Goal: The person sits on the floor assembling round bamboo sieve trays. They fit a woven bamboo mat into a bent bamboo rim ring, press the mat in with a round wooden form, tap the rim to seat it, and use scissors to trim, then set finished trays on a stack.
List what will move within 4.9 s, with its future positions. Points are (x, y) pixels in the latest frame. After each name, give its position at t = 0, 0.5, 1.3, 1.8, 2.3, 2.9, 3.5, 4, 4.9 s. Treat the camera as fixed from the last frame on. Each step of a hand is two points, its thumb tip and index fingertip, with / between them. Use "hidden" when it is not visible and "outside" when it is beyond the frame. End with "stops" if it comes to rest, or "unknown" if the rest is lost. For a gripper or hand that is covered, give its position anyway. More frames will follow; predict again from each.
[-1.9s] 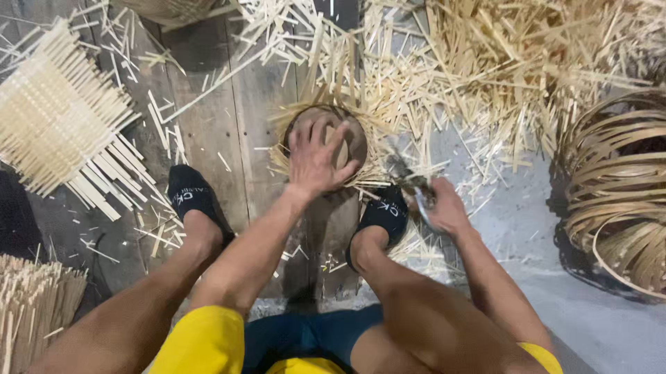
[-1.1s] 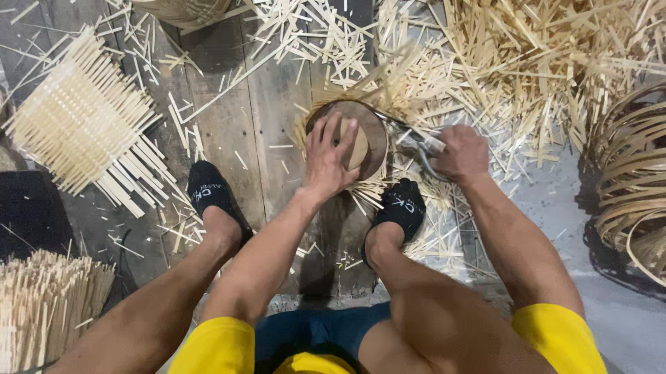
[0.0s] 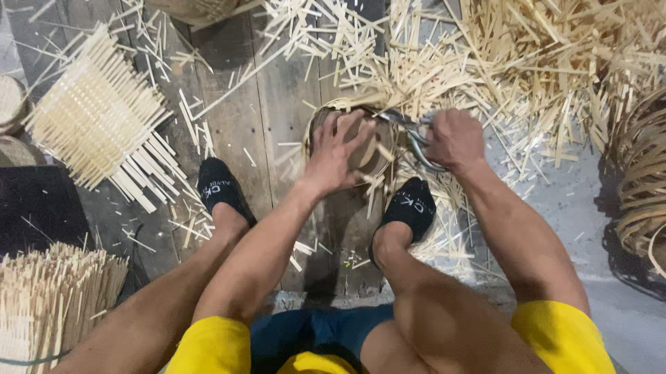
large metal scissors: (414, 132) (429, 133) (420, 121) (419, 123) (429, 117) (487, 119) stops
round wooden form: (352, 143) (351, 139) (346, 140) (342, 139) (343, 141) (348, 159) (349, 160) (349, 159) (384, 158)
round woven bamboo tray: (351, 144) (351, 141) (347, 141) (342, 140) (343, 142) (348, 159) (349, 160) (349, 159) (377, 136)
left hand: (358, 176)/(371, 125) (365, 175)/(365, 118) (358, 179)/(367, 126) (364, 172)/(357, 115) (344, 179)/(367, 130) (353, 114)/(347, 109) (319, 110)/(315, 104) (315, 143)/(310, 144) (371, 151)/(361, 127)
right hand: (427, 141)/(441, 132) (432, 140)/(452, 131) (429, 134)/(446, 124) (433, 136)/(448, 123) (433, 137)/(445, 127) (400, 156)/(405, 147) (385, 166)/(387, 169) (386, 168)/(388, 173) (367, 167)/(384, 142)

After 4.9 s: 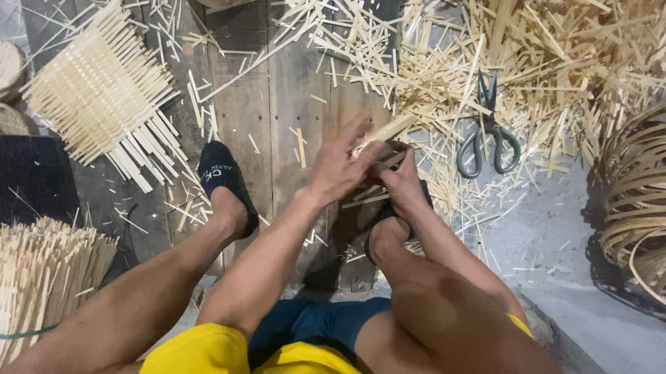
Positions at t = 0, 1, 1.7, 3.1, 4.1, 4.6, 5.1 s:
round wooden form: (387, 156) (425, 161) (441, 166) (370, 125) (355, 124) stops
round woven bamboo tray: (382, 134) (328, 117) outside outside stops
square woven bamboo mat: (99, 89) (99, 89) (99, 89) (99, 89) (99, 89) (109, 90) (35, 132)
left hand: (378, 147)/(369, 123) (311, 161)/(330, 149) outside (185, 112)/(135, 97) (184, 132)/(177, 104) (175, 104)/(173, 103) outside
right hand: (370, 163)/(387, 141) (446, 178)/(434, 158) (462, 188)/(453, 167) (421, 141)/(404, 137) (400, 156)/(392, 163) (398, 155)/(388, 162) (406, 149)/(397, 152)

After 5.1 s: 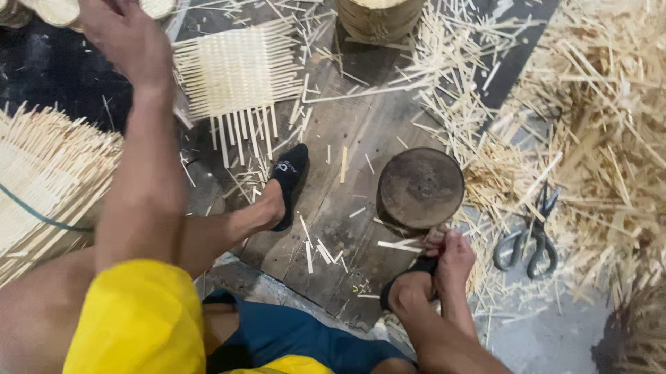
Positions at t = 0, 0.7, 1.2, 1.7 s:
square woven bamboo mat: (175, 83) (440, 199) (444, 202) (441, 213)
left hand: outside (378, 173)/(355, 136) (384, 178)/(373, 131) (378, 234)/(419, 210)
right hand: (452, 230)/(440, 228) (453, 223)/(461, 211) (452, 224)/(459, 215) (460, 232)/(475, 231)

